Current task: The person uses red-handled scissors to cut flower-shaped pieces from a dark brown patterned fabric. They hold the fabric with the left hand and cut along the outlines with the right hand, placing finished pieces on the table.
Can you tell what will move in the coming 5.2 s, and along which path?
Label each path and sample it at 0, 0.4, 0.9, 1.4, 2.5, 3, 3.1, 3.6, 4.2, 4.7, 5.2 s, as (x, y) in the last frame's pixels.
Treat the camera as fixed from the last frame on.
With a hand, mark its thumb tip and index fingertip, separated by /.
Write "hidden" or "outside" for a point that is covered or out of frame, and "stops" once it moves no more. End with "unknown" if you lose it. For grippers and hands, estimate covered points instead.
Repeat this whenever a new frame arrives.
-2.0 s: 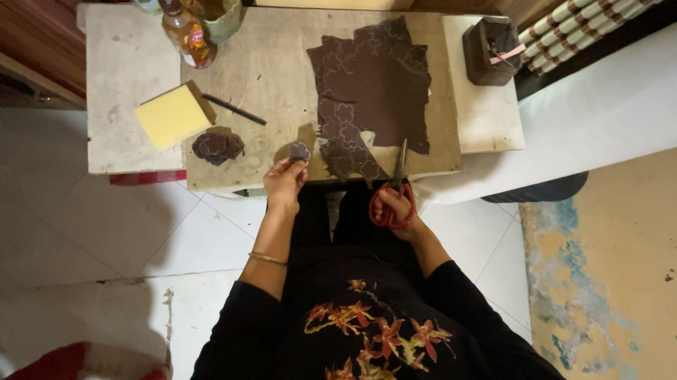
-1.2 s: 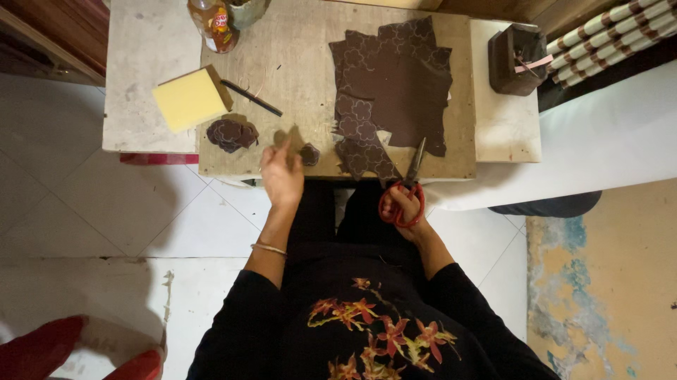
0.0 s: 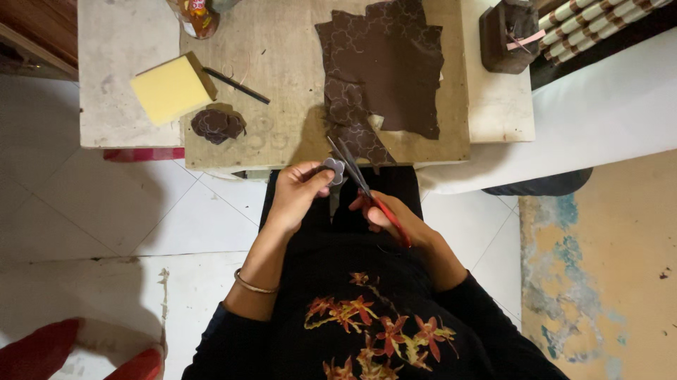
red-handled scissors: (368, 194) (366, 197) (367, 199) (390, 188) (394, 196) (394, 189) (394, 182) (415, 178) (407, 184) (374, 227) (376, 222)
small brown fabric flower cutout: (333, 171) (334, 172) (333, 173) (228, 117) hidden hidden hidden hidden hidden hidden hidden
brown fabric scrap with flower outlines: (349, 111) (349, 111) (349, 111) (349, 111) (349, 108) (344, 132) (348, 143) (364, 170) (349, 164) (349, 168) (345, 169)
left hand: (330, 173)/(332, 170) (330, 175)/(334, 171) (332, 176)/(335, 172) (228, 123)/(222, 105) (333, 115)/(321, 91) (326, 145)/(318, 123) (332, 158)/(328, 137) (341, 173)/(346, 169) (331, 159)/(334, 155) (324, 157)/(330, 153) (328, 165)/(332, 159)
right hand: (372, 212)/(355, 206) (370, 213)/(354, 207) (377, 211)/(363, 220) (392, 191)/(381, 209) (395, 195)/(381, 211) (384, 193)/(374, 201) (385, 190)/(372, 193) (385, 192)/(389, 176) (391, 210)/(384, 197) (377, 256)/(371, 249) (387, 252)/(369, 248)

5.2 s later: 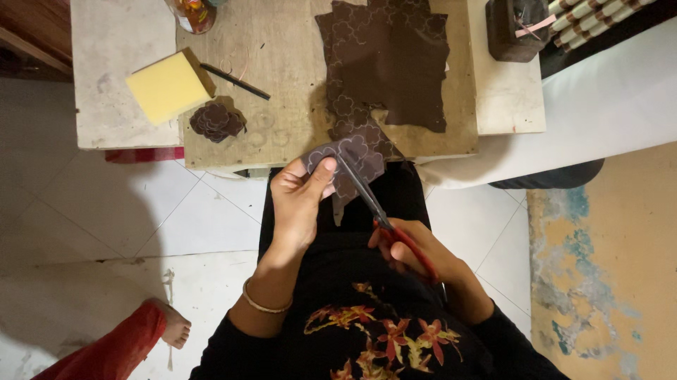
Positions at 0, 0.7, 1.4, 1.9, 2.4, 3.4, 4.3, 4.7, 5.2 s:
red-handled scissors: (382, 220) (380, 217) (377, 203) (377, 201) (374, 195) (381, 137) (376, 112) (371, 116) (370, 123)
small brown fabric flower cutout: hidden hidden hidden hidden hidden (342, 97) (337, 72) (333, 75) (333, 85)
brown fabric scrap with flower outlines: (349, 165) (347, 166) (364, 164) (366, 164) (367, 163) (370, 101) stops
left hand: (331, 161)/(336, 155) (331, 166)/(336, 160) (345, 161)/(349, 158) (339, 157)/(346, 155) (348, 158)/(351, 157) (349, 100)/(352, 101) (345, 75)/(345, 78) (342, 80)/(343, 83) (342, 89)/(344, 91)
right hand: (395, 251)/(375, 246) (391, 249)/(374, 240) (395, 235)/(367, 226) (402, 226)/(365, 232) (393, 227)/(363, 223) (402, 157)/(382, 163) (380, 116)/(382, 142) (382, 119)/(381, 146) (383, 121)/(381, 157)

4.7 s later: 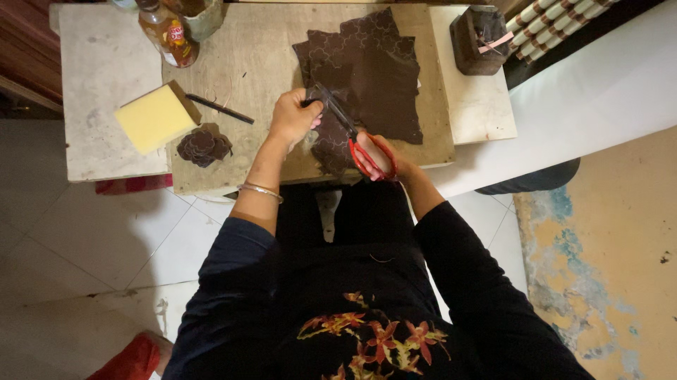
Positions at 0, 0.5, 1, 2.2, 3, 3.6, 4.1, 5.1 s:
red-handled scissors: (353, 133) (352, 140) (359, 142) (368, 160) (374, 164) (379, 163) (384, 163) (371, 167)
small brown fabric flower cutout: (314, 97) (315, 106) (316, 112) (334, 123) (334, 128) (333, 125) (329, 121) (336, 127)
left hand: (323, 102)/(325, 104) (324, 110)/(326, 111) (317, 114)/(322, 110) (338, 125)/(336, 132) (340, 127)/(338, 130) (341, 123)/(340, 123) (338, 124)/(337, 123) (344, 131)/(342, 132)
right hand: (363, 135)/(365, 161) (364, 137)/(365, 171) (357, 150)/(352, 165) (372, 179)/(358, 181) (392, 179)/(382, 195) (388, 178)/(389, 192) (387, 176)/(379, 189) (381, 189)/(381, 201)

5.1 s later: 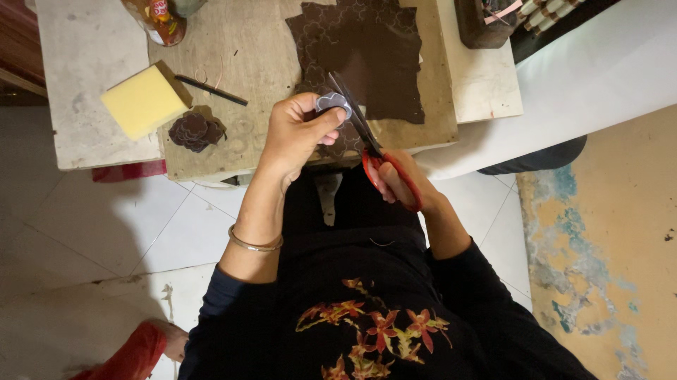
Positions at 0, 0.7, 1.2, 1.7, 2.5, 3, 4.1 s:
small brown fabric flower cutout: (333, 108) (332, 108) (334, 111) (332, 109) (313, 104) (321, 110) (314, 116)
left hand: (342, 111)/(341, 113) (340, 118)/(338, 111) (341, 121)/(336, 115) (338, 119)/(336, 110) (308, 107)/(304, 96) (322, 116)/(317, 105) (320, 119)/(312, 110)
right hand: (382, 171)/(382, 183) (380, 174)/(368, 169) (377, 171)/(372, 177) (379, 169)/(383, 183) (364, 149)/(376, 134) (363, 150)/(377, 136) (364, 152)/(379, 140)

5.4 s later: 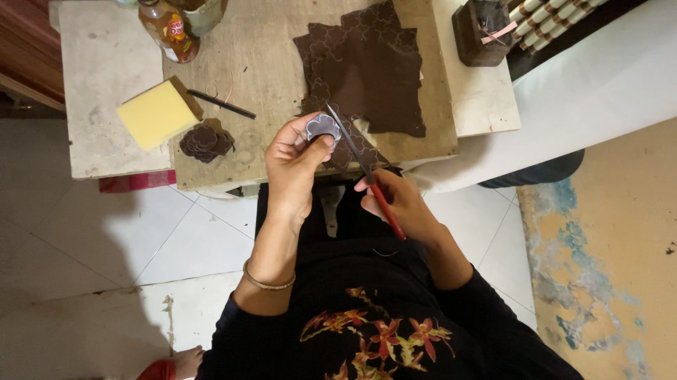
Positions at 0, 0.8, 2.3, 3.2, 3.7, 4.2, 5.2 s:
red-handled scissors: (369, 175) (370, 176) (410, 147) (412, 60) (429, 86) (425, 111) (373, 149)
brown fabric scrap with flower outlines: (344, 139) (344, 139) (344, 139) (363, 71) (345, 97) (357, 140) (338, 73)
left hand: (330, 137)/(325, 118) (326, 136)/(321, 116) (285, 105)/(267, 91) (339, 94)/(340, 81) (332, 110)/(335, 102) (338, 125)/(338, 114) (336, 95)/(327, 78)
right hand: (361, 200)/(362, 190) (359, 204)/(363, 189) (400, 165)/(400, 165) (377, 92)/(384, 89) (388, 109)/(395, 104) (392, 134)/(400, 119) (363, 176)/(365, 164)

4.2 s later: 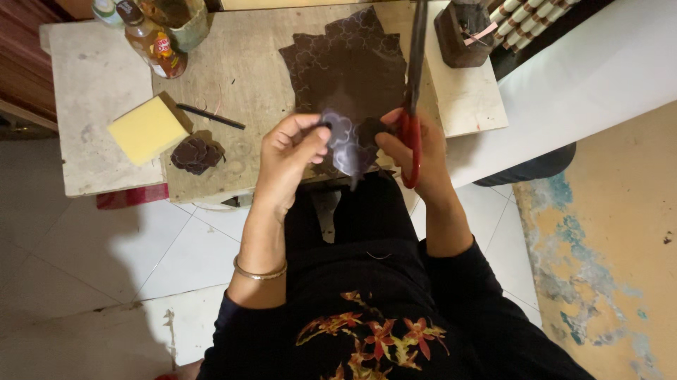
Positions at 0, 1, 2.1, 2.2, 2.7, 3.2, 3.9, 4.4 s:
red-handled scissors: (410, 114) (363, 154) (368, 152) (368, 152) (374, 152) (376, 153) (373, 154) (381, 156)
brown fabric scrap with flower outlines: (345, 146) (324, 81) (330, 85) (331, 85) (334, 86) (336, 90) (333, 90) (334, 96)
left hand: (326, 132)/(326, 120) (324, 102)/(313, 86) (337, 112)/(324, 93) (338, 112)/(325, 94) (339, 115)/(328, 94) (335, 110)/(330, 93) (336, 107)/(330, 87) (337, 112)/(335, 92)
right hand: (380, 138)/(387, 122) (355, 180)/(356, 169) (375, 185)/(369, 174) (377, 185)/(370, 175) (383, 187)/(379, 176) (387, 188)/(381, 178) (380, 189)/(375, 176) (386, 187)/(390, 181)

